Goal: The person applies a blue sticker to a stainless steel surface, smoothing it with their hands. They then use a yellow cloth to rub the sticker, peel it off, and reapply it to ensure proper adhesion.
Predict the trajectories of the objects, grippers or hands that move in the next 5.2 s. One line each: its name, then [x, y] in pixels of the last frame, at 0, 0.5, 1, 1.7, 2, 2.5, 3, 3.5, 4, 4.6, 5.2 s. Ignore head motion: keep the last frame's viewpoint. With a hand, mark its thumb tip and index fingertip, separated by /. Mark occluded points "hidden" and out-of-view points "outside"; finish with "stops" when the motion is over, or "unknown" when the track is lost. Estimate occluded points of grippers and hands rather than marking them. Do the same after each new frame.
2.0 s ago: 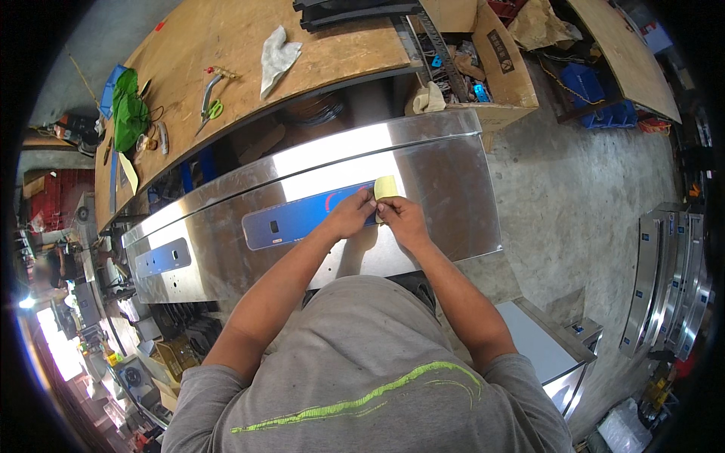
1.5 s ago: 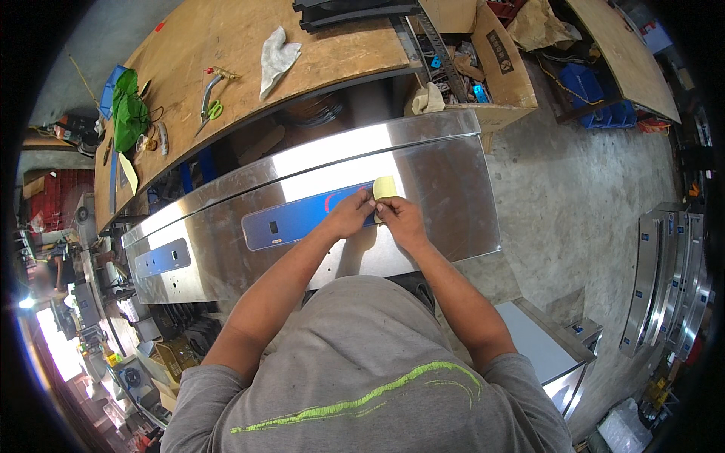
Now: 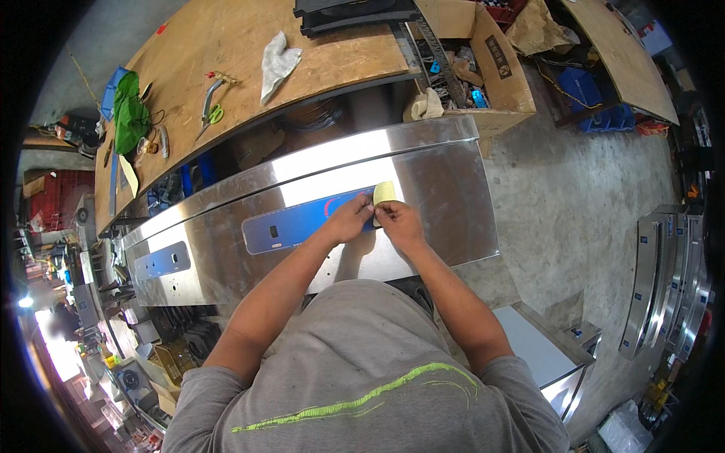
blue control panel sticker: [308, 222] [308, 223] [308, 223] [309, 221] [309, 222] [309, 222] [310, 221] [312, 220] [314, 220] [328, 216] [338, 218]
left hand: [372, 206]/[371, 208] [372, 207]/[371, 205] [371, 207]/[372, 206] [372, 210]/[371, 211] [372, 207]/[373, 210] [373, 210]/[376, 211] [373, 207]/[376, 208] [372, 207]/[376, 203] [374, 206]/[376, 207] [369, 220]/[374, 204] [375, 225]/[381, 209]
right hand: [377, 211]/[377, 209] [376, 211]/[380, 210] [375, 210]/[381, 205] [383, 211]/[389, 202] [375, 215]/[383, 206] [379, 215]/[381, 210] [395, 209]/[392, 202] [397, 218]/[388, 210] [397, 225]/[396, 201] [406, 216]/[413, 209] [426, 213]/[429, 217]

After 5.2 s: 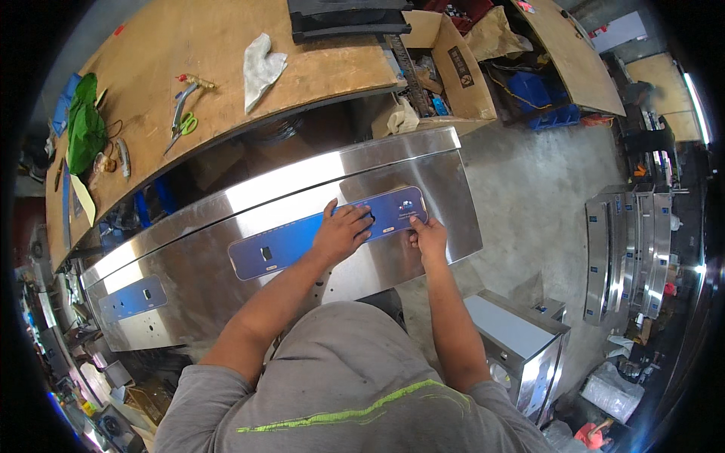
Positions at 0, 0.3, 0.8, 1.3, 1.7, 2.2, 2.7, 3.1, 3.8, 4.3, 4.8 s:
left hand: [366, 235]/[370, 219] [368, 234]/[372, 216] [368, 233]/[370, 214] [366, 234]/[370, 215] [366, 234]/[370, 214] [366, 234]/[370, 214] [365, 234]/[370, 215] [363, 235]/[369, 213] [290, 260]/[285, 236] [259, 270]/[245, 245] [258, 272]/[243, 248]
right hand: [411, 219]/[413, 222] [415, 216]/[427, 211] [418, 212]/[427, 206] [420, 210]/[427, 214] [418, 208]/[427, 212] [414, 215]/[414, 196] [392, 218]/[409, 194] [373, 223]/[392, 194] stops

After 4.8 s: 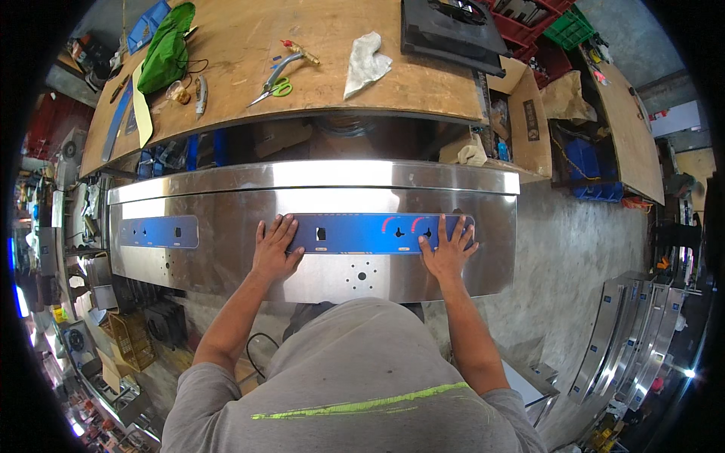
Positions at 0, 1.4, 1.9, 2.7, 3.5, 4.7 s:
left hand: [301, 250]/[293, 222] [300, 243]/[323, 229] [303, 240]/[322, 227] [308, 242]/[329, 234] [309, 242]/[327, 231] [301, 252]/[315, 239]

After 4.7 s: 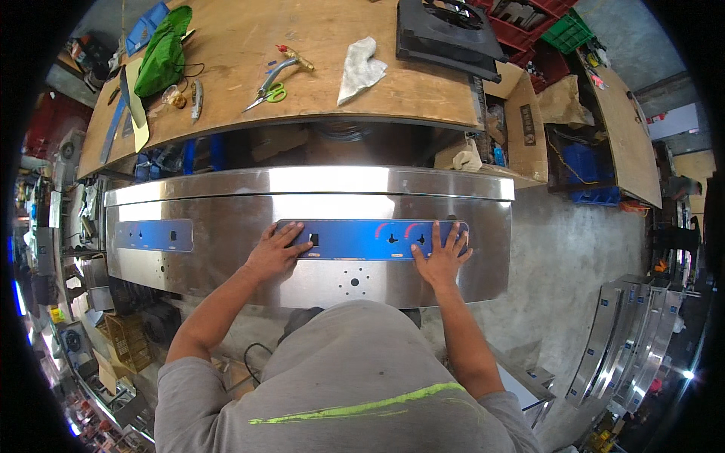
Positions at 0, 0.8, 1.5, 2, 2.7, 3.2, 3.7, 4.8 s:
blue control panel sticker: [369, 239] [368, 239] [367, 238] [370, 238] [370, 237] [368, 238] [368, 234] [510, 235]
left hand: [295, 258]/[309, 245] [292, 256]/[306, 245] [293, 255]/[306, 244] [325, 255]/[334, 233] [404, 252]/[411, 227] [320, 252]/[312, 224] [295, 232]/[274, 210] [563, 228]/[560, 221]

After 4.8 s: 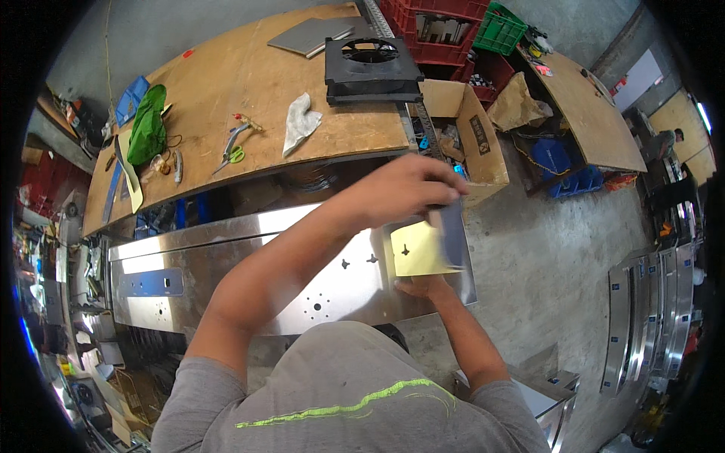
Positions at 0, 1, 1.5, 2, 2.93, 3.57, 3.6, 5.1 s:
blue control panel sticker: [449, 234] [441, 254] [441, 254] [444, 253] [439, 255] [445, 273] stops
yellow backing paper: [418, 249] [439, 253] [439, 254] [442, 254] [434, 255] [443, 273] stops
left hand: [456, 201]/[464, 198] [404, 266]/[399, 264] [404, 265]/[401, 270] [416, 266]/[409, 252] [424, 260]/[410, 246] [425, 265]/[422, 252] [426, 264]/[423, 251] [420, 257]/[420, 255]
right hand: [394, 284]/[396, 256] [405, 272]/[405, 259] [411, 274]/[410, 263] [419, 270]/[419, 258] [432, 261]/[442, 253] [433, 255]/[435, 248] [434, 255]/[435, 248] [435, 259]/[436, 242]

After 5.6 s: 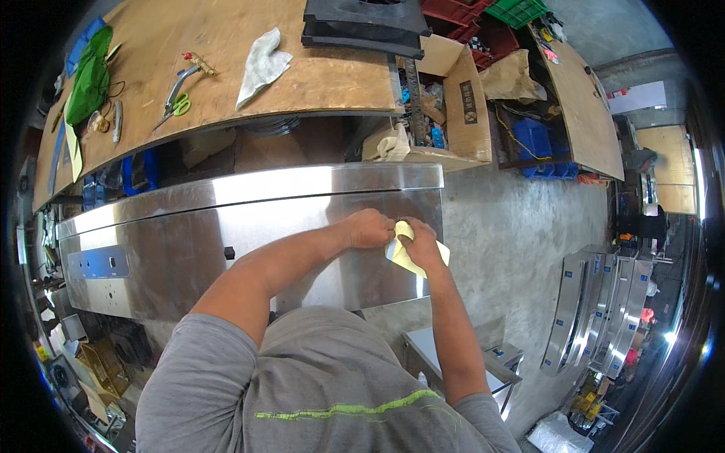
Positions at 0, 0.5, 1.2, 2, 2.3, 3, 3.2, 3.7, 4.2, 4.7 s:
blue control panel sticker: [408, 254] [408, 253] [405, 249] [415, 239] [411, 229] [403, 217] [395, 215] [387, 219] [371, 226] [351, 234]
yellow backing paper: [407, 250] [405, 253] [403, 247] [410, 238] [407, 228] [402, 216] [395, 215] [376, 214] [354, 220] [328, 229]
left hand: [383, 239]/[382, 235] [389, 234]/[390, 230] [389, 227]/[388, 211] [381, 227]/[377, 226] [369, 223]/[367, 227] [352, 231]/[345, 219] [340, 231]/[334, 216] [314, 232]/[309, 224] [279, 239]/[275, 231] [243, 247]/[239, 242]
right hand: [400, 238]/[403, 220] [399, 236]/[402, 219] [398, 233]/[398, 214] [440, 259]/[431, 266] [428, 244]/[427, 236] [354, 245]/[354, 233] [339, 254]/[346, 228] [334, 252]/[345, 224] [324, 265]/[325, 235] [312, 276]/[316, 247]

